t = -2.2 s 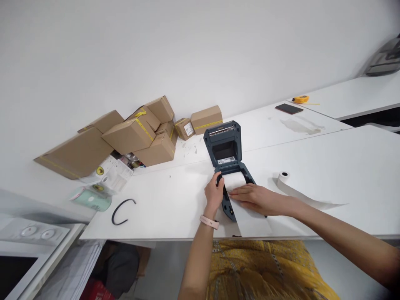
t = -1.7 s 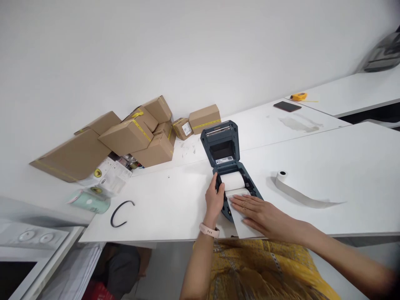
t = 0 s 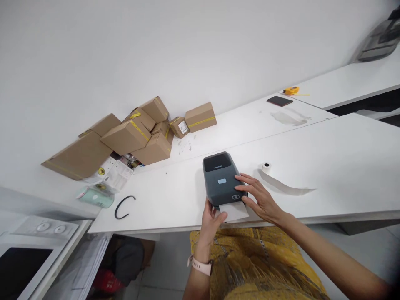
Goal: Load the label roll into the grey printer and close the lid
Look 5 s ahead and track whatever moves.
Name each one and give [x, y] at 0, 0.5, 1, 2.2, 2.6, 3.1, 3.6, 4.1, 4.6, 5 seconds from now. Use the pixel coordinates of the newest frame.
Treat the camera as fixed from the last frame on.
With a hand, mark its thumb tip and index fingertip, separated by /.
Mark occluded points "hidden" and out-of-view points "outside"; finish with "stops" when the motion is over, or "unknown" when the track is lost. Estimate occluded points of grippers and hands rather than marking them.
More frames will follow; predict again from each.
dark grey label printer: [223, 179] [223, 181] [223, 181] [222, 182] [223, 181] [221, 176] [219, 169] stops
left hand: [225, 209]/[213, 191] [218, 193]/[211, 185] [217, 192]/[212, 185] [206, 204]/[206, 193] [207, 205]/[205, 193] [202, 195]/[199, 181] [207, 178]/[206, 174] [207, 181]/[207, 170] [208, 174]/[203, 165] [207, 174]/[201, 165]
right hand: [243, 196]/[235, 189] [240, 188]/[239, 175] [239, 187]/[239, 174] [229, 204]/[228, 178] [233, 205]/[239, 173] [231, 185]/[232, 162] [211, 134]/[213, 131] [216, 144]/[216, 138] [221, 181]/[211, 169] [223, 181]/[209, 169]

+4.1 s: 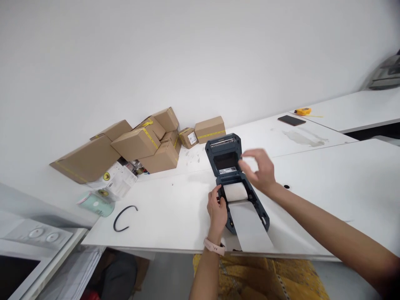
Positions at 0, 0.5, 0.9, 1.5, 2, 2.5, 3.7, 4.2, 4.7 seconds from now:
large white label roll: [235, 192] [234, 192] [234, 192] [275, 188] [321, 184] [315, 185] stops
small white label roll: [286, 187] [286, 187] [286, 187] [286, 187] [286, 187] [286, 187] [232, 195] stops
left hand: [221, 197]/[221, 185] [222, 190]/[216, 179] [221, 190]/[214, 179] [220, 189]/[213, 180] [221, 188]/[214, 180] [221, 189]/[214, 180] [220, 190]/[214, 181] [224, 189]/[216, 181] [233, 205]/[236, 188]
right hand: [237, 160]/[236, 153] [236, 199]/[223, 184] [238, 200]/[222, 184] unknown

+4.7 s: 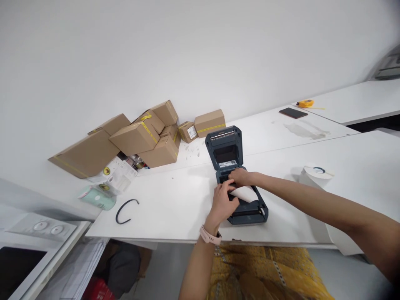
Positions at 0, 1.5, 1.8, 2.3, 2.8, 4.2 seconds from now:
dark grey label printer: [235, 176] [235, 176] [234, 177] [239, 192] stops
left hand: [233, 199]/[236, 182] [250, 222]/[257, 223] [250, 222]/[257, 223] [245, 227]/[253, 227] [230, 215]/[218, 201] [234, 223]/[220, 208]
right hand: [229, 188]/[230, 183] [227, 162]/[231, 163] [232, 117]/[224, 126] [256, 205]/[245, 194] [256, 202]/[259, 187] [250, 209]/[239, 199]

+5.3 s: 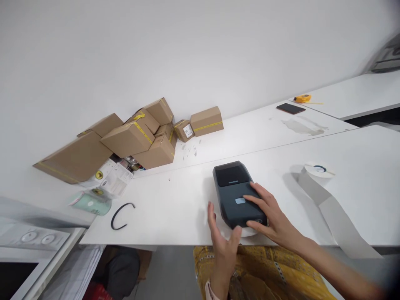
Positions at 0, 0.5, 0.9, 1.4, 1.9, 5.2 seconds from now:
dark grey label printer: [238, 195] [236, 189] [233, 181] stops
small white label roll: [234, 190] [234, 190] [234, 190] [234, 188] [231, 189] [273, 178]
left hand: [232, 224]/[214, 207] [244, 225]/[215, 202] [232, 218]/[213, 200] [223, 179]/[211, 170] [219, 181]/[209, 169] [220, 181]/[217, 174]
right hand: [248, 218]/[245, 197] [234, 160]/[230, 148] [222, 121]/[222, 126] [234, 185]/[233, 187] [234, 191]/[231, 185] unknown

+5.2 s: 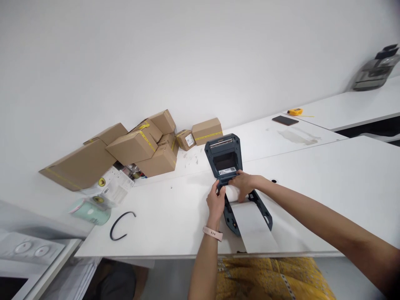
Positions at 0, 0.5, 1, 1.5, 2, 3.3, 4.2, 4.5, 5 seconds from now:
dark grey label printer: [235, 185] [235, 186] [236, 185] [238, 187] [241, 199] stops
left hand: [223, 187]/[219, 181] [226, 190]/[222, 182] [242, 220]/[218, 201] [251, 242]/[266, 239] [254, 244]/[264, 244] unknown

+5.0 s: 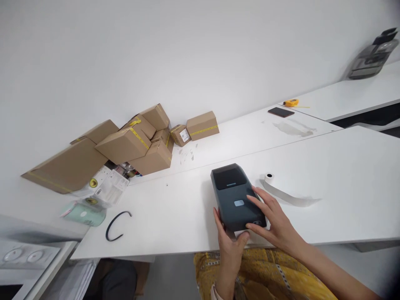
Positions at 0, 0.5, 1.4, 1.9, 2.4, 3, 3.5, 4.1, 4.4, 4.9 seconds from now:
dark grey label printer: [238, 197] [238, 198] [232, 184] stops
large white label roll: [231, 188] [231, 188] [231, 188] [231, 188] [231, 188] [232, 189] [301, 173] [291, 176] stops
small white label roll: [269, 178] [269, 178] [269, 178] [269, 178] [269, 178] [269, 178] [269, 178] [269, 178] [269, 178] [260, 184]
left hand: [245, 228]/[215, 208] [246, 230]/[216, 207] [212, 182]/[206, 177] [217, 183]/[211, 179] [215, 184]/[210, 177] [216, 182]/[205, 176] stops
right hand: [248, 220]/[246, 197] [251, 224]/[257, 190] [226, 146]/[227, 140] [220, 132]/[224, 127] [235, 193]/[222, 180] [239, 198]/[221, 185] [301, 176]/[287, 162] [299, 178]/[284, 162] [280, 173]/[271, 171] [264, 188]/[259, 184]

